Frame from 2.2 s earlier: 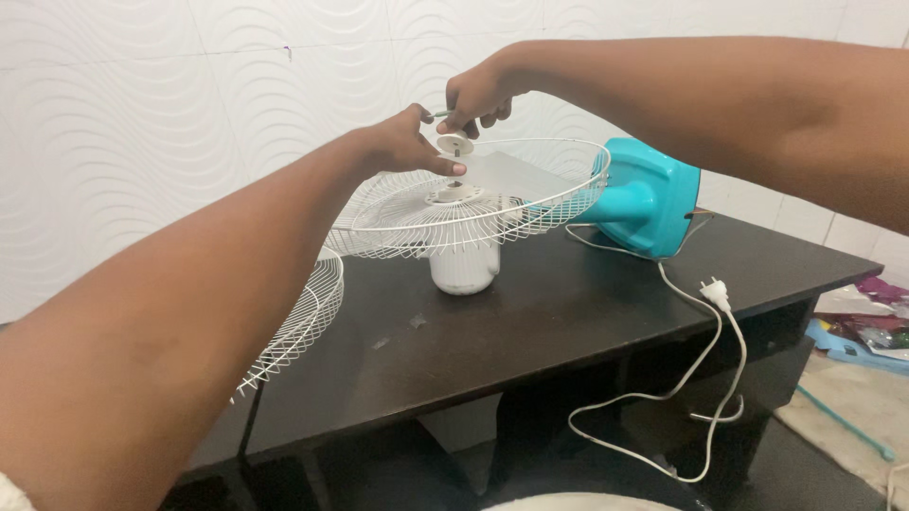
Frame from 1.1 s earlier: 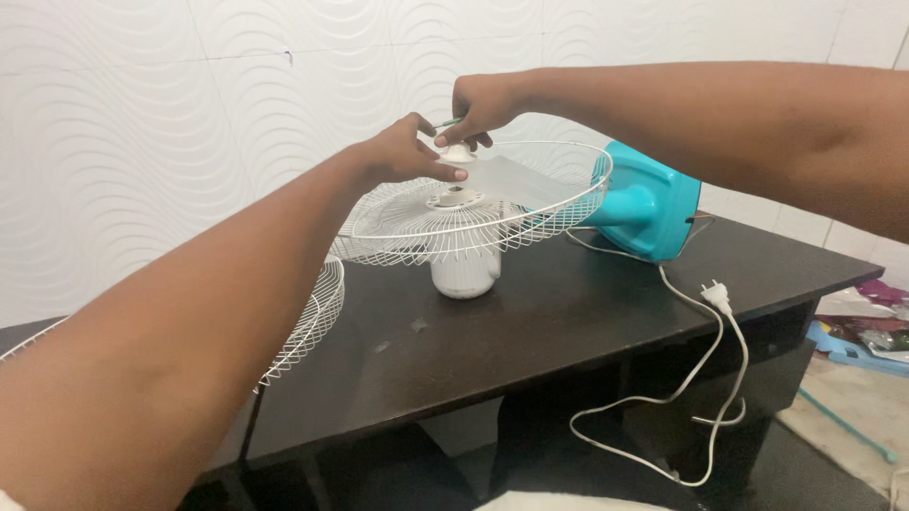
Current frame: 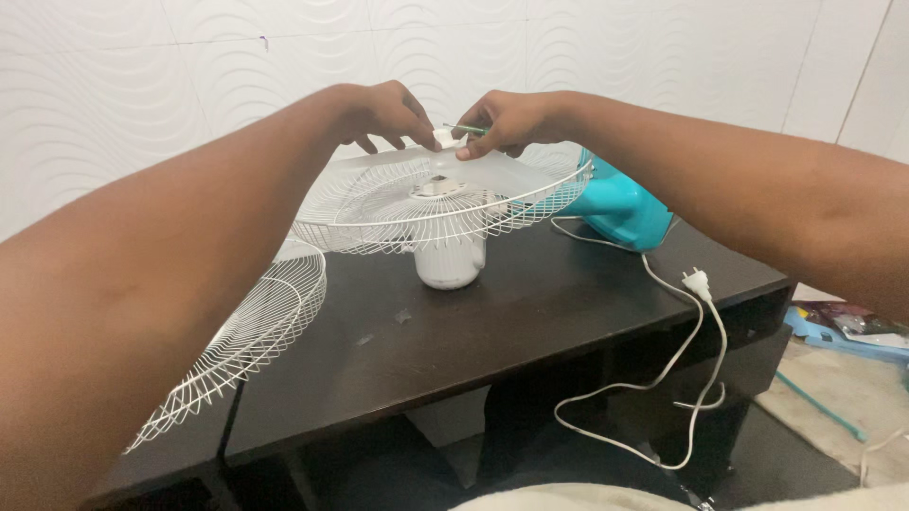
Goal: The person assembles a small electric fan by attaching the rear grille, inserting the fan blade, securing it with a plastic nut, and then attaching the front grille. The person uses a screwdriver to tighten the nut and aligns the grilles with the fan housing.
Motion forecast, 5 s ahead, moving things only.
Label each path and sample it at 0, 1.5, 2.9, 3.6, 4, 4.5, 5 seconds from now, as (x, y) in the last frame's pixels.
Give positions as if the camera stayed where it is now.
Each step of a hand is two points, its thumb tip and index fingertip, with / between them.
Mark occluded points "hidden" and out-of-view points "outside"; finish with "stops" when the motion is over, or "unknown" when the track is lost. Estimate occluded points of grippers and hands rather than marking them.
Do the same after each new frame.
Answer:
small green screwdriver: (470, 129) (471, 140) (472, 139) (470, 138) (471, 139) (466, 136) (444, 112)
left hand: (432, 152)/(423, 138) (442, 146)/(435, 123) (439, 141)/(439, 115) (444, 148)/(428, 115) (445, 148)/(429, 115) (449, 174)/(417, 138) (451, 175)/(416, 121)
right hand: (460, 161)/(461, 151) (459, 169)/(463, 142) (458, 169)/(464, 145) (458, 168)/(463, 145) (458, 169)/(466, 137) (459, 165)/(460, 139) (445, 145)/(449, 136)

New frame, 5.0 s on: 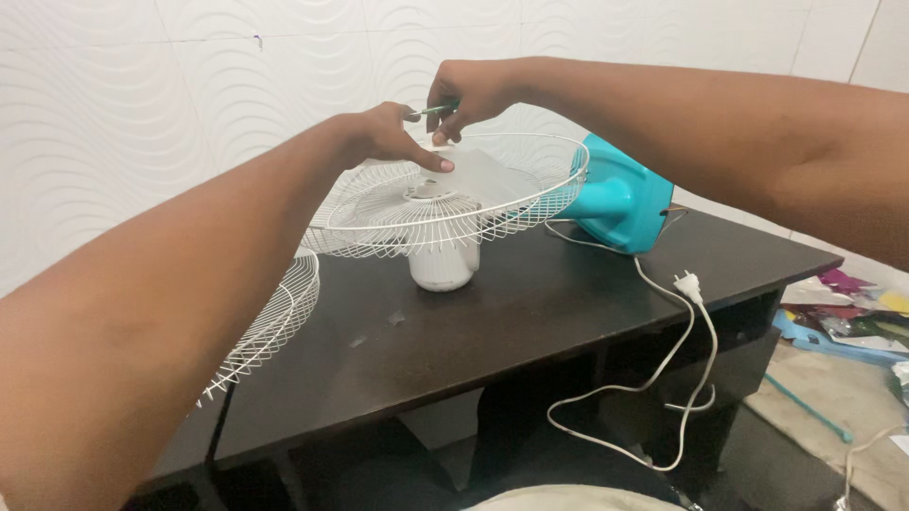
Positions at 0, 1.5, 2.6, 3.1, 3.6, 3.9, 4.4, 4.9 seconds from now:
left hand: (446, 173)/(411, 119) (446, 174)/(400, 103) stops

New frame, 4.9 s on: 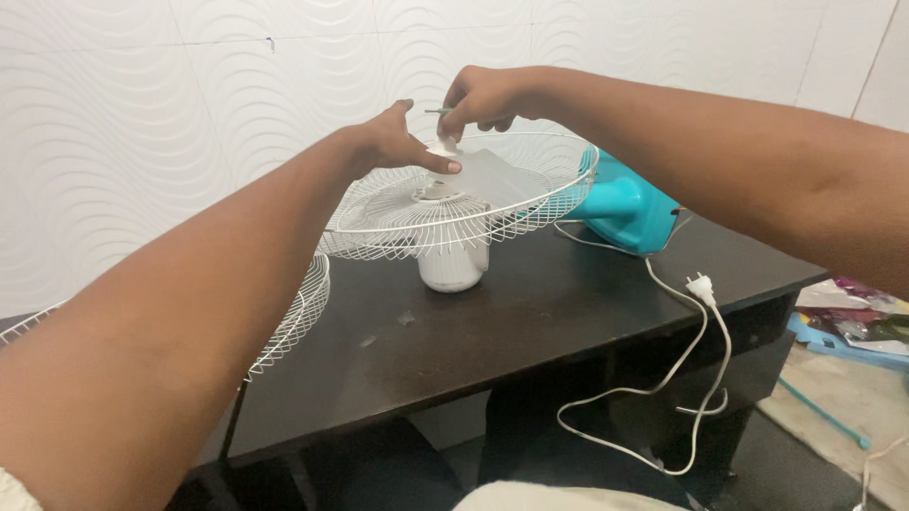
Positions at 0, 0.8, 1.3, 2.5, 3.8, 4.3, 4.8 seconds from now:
right hand: (452, 142)/(452, 133) (450, 146)/(458, 140) (450, 150)/(446, 137) (440, 149)/(450, 141) (432, 155)/(454, 150) (435, 154)/(459, 151) (435, 149)/(460, 139)

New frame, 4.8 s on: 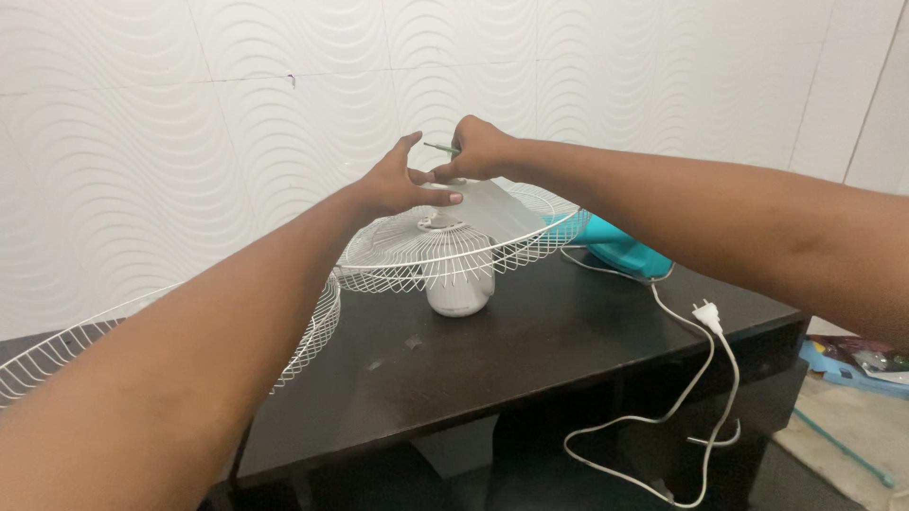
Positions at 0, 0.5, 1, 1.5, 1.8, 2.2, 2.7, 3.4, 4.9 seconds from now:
small green screwdriver: (446, 148) (447, 145) (446, 149) (438, 161) (433, 166) (431, 168) (428, 169) (433, 171) hidden
left hand: (455, 201)/(412, 135) (453, 200)/(413, 136) (453, 201)/(412, 137) (454, 202)/(412, 135) (454, 202)/(412, 136) (452, 201)/(412, 136) (450, 203)/(410, 137) (453, 204)/(415, 138) (427, 184)/(400, 134)
right hand: (441, 178)/(464, 168) (438, 181)/(459, 174) (441, 183)/(458, 177) (434, 181)/(470, 181) (437, 181)/(470, 180) (435, 182)/(471, 180) (429, 177)/(461, 178) (436, 178)/(463, 185) (444, 151)/(481, 178)

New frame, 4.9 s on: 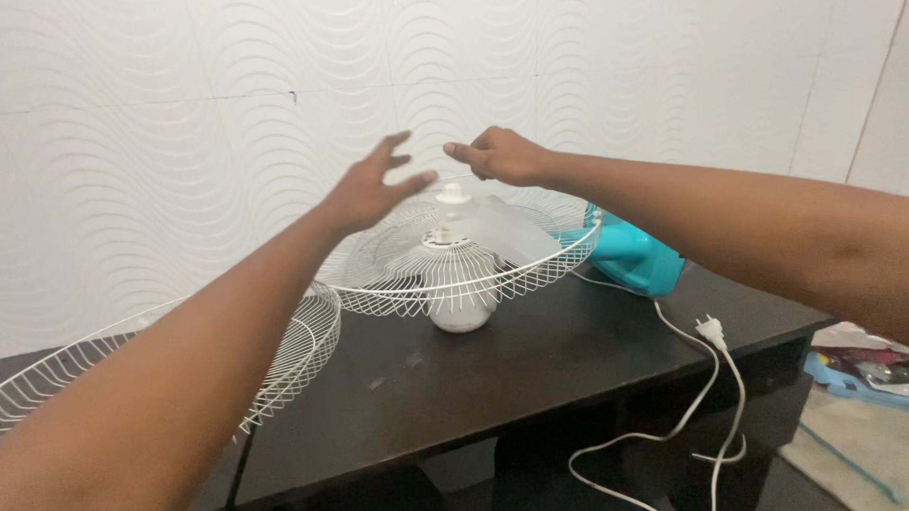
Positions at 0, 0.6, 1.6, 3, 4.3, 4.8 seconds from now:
small green screwdriver: hidden (488, 191) (499, 228) (487, 159) hidden hidden
left hand: (433, 189)/(407, 139) (327, 184)/(319, 196) (371, 209)/(355, 221) (279, 250)/(271, 241) (336, 258)/(330, 263) (327, 265)/(323, 260)
right hand: (451, 156)/(488, 183) (493, 207)/(496, 228) (497, 238)/(496, 229) (470, 182)/(483, 188) (572, 181)/(588, 183) (634, 192)/(662, 191)

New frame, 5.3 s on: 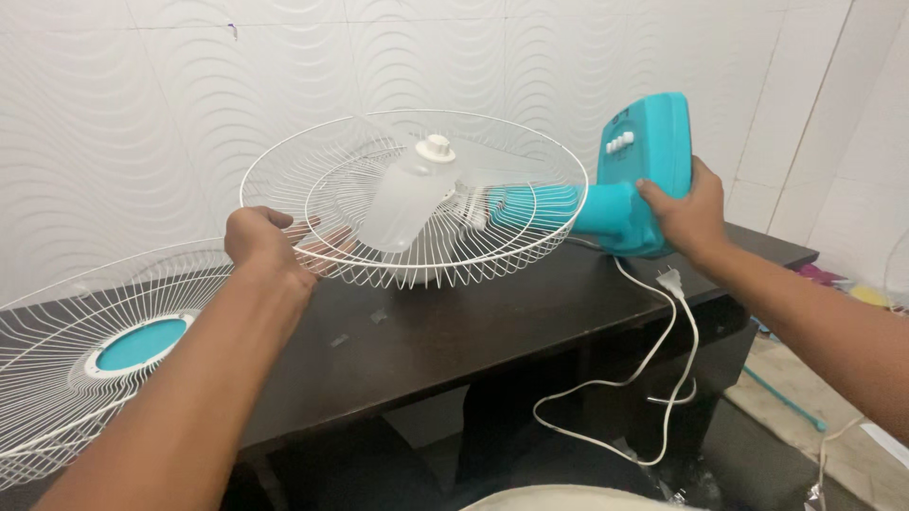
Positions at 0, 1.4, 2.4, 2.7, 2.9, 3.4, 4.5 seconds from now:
white plastic blade nut: (435, 148) (435, 148) (356, 144) (357, 152) stops
small green screwdriver: hidden hidden (375, 136) (374, 141) (370, 140) (150, 430) (244, 30)
translucent fan blade: (428, 173) (428, 173) (338, 170) (343, 176) stops
turquoise table fan with rear grille: (480, 207) (429, 204) (422, 211) stops
white front grille with turquoise badge: (142, 345) (142, 345) (142, 345) (142, 345) (142, 345) (102, 358) outside
left hand: (277, 216)/(280, 222) (217, 226)/(231, 253) (327, 181)/(312, 177) (207, 184)/(201, 179) (105, 273)/(95, 253) outside (88, 151)/outside
right hand: (639, 185)/(656, 168) (538, 176)/(545, 160) (351, 147)/(354, 140) (352, 153)/(356, 146) (344, 149)/(351, 140) (156, 441)/(171, 386) (149, 3)/(122, 5)

